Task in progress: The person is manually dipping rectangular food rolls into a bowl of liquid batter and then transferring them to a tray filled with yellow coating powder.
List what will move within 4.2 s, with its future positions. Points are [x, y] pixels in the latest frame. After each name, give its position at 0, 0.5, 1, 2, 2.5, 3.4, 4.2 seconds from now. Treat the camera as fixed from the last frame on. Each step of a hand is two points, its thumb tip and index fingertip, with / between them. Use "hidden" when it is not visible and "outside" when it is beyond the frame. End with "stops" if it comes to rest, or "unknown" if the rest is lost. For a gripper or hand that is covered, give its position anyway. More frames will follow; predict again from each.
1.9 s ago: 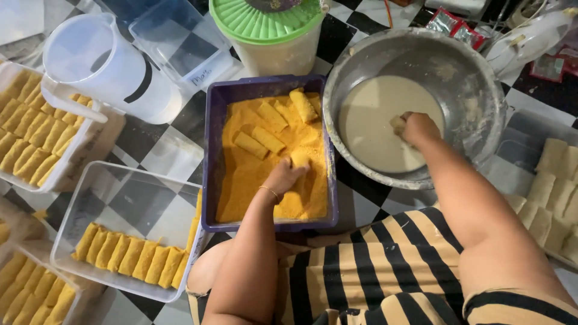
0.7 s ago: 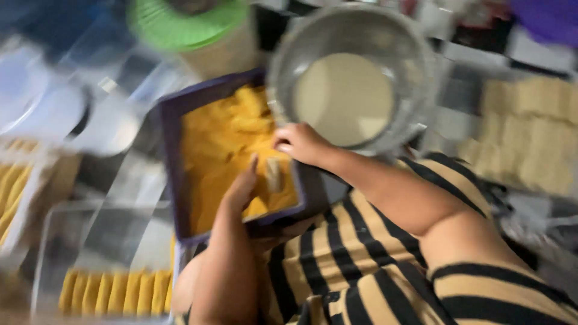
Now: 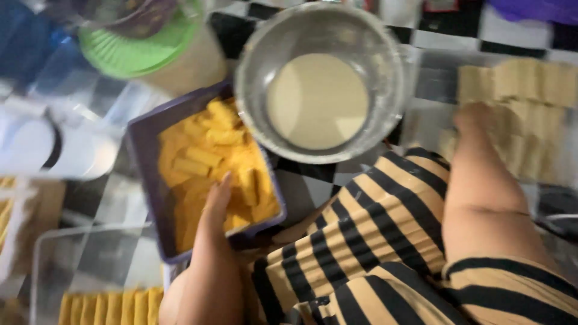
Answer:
food roll: [247, 186] [244, 179] [255, 190] [209, 145] stops
food roll: hidden [475, 83] [337, 89] [312, 91] [262, 187] [258, 168] [226, 144]
food roll: hidden hidden hidden hidden [461, 147] [445, 134] [328, 100]
left hand: [227, 173]/[224, 181] [263, 182]/[249, 180] [265, 181]/[264, 184] [274, 192]/[254, 186] [274, 196]/[260, 176] [264, 171]/[257, 176] [224, 148]/[215, 146]
right hand: [462, 114]/[469, 113] [486, 68]/[477, 74] [337, 94]/[337, 82] [304, 100]/[306, 76] [305, 119]/[300, 112] [448, 144]/[454, 137] [335, 102]/[336, 91]

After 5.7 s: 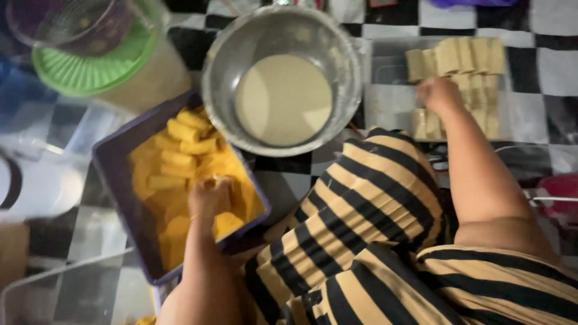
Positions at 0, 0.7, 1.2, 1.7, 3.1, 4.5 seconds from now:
food roll: [215, 184] [219, 179] [228, 184] [192, 187] [163, 208] [163, 208]
food roll: hidden [420, 116] [408, 69] [295, 100] [242, 186] [232, 182]
left hand: [228, 180]/[219, 187] [219, 176]/[212, 186] [236, 192]/[230, 178] [217, 185]/[201, 190] [229, 182]/[228, 183] [235, 195]/[226, 172]
right hand: [421, 93]/[420, 94] [415, 117]/[426, 121] [407, 58]/[402, 57] [294, 101]/[291, 91] [240, 167]/[235, 168] [424, 118]/[437, 112]

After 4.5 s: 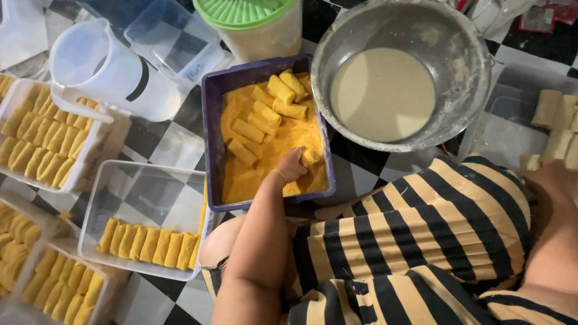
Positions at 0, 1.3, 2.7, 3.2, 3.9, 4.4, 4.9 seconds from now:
food roll: [309, 157] [257, 148] stops
food roll: [531, 163] [393, 89] [289, 164] [309, 158] [307, 147] [260, 132] [260, 136]
food roll: hidden hidden hidden hidden [496, 83] [400, 108] [393, 91]
left hand: [305, 170]/[304, 146] [316, 153]/[309, 136] [284, 151]/[283, 152] [319, 163]/[306, 159] [320, 151]/[302, 148] [276, 136]/[259, 133] [322, 159]/[315, 138]
right hand: [526, 173]/[546, 172] [388, 79]/[379, 86] [546, 179]/[554, 184] unknown

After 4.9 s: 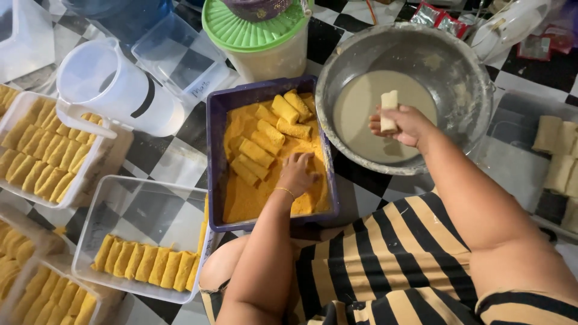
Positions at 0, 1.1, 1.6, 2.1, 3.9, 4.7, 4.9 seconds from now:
food roll: [389, 111] [299, 165] [304, 166] [315, 166] [281, 118] stops
food roll: hidden hidden hidden [537, 125] [311, 183] [307, 179] [309, 170]
left hand: [320, 176]/[313, 155] [311, 173]/[298, 169] [295, 152]/[295, 158] [313, 177]/[311, 165] [319, 164]/[309, 169] [295, 161]/[296, 162] [306, 168]/[304, 157]
right hand: [382, 111]/[376, 110] [484, 116]/[486, 111] unknown

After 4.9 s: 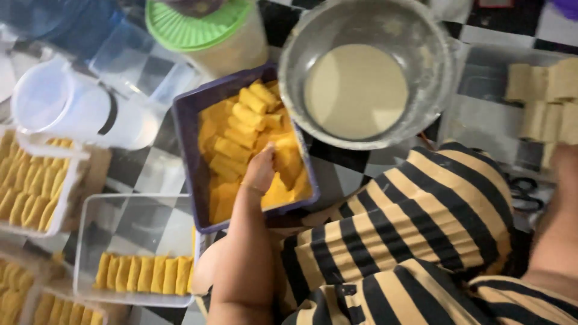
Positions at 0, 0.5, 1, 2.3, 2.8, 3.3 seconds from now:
food roll: [284, 161] [295, 156] [224, 135] [219, 130] stops
food roll: hidden [388, 88] [377, 80] [277, 161] [276, 166] [291, 162]
pale uncoated roll: hidden hidden hidden [554, 160] [537, 151] [495, 72]
left hand: [279, 159]/[277, 148] [297, 171]/[290, 164] [241, 134]/[220, 138] [290, 169]/[271, 164] [264, 150]/[257, 160] [291, 175]/[292, 158]
right hand: [551, 142]/[558, 128] [387, 89]/[389, 80] [363, 77]/[365, 73] [551, 156]/[549, 152] [520, 154]/[542, 137] [482, 58]/[488, 41]

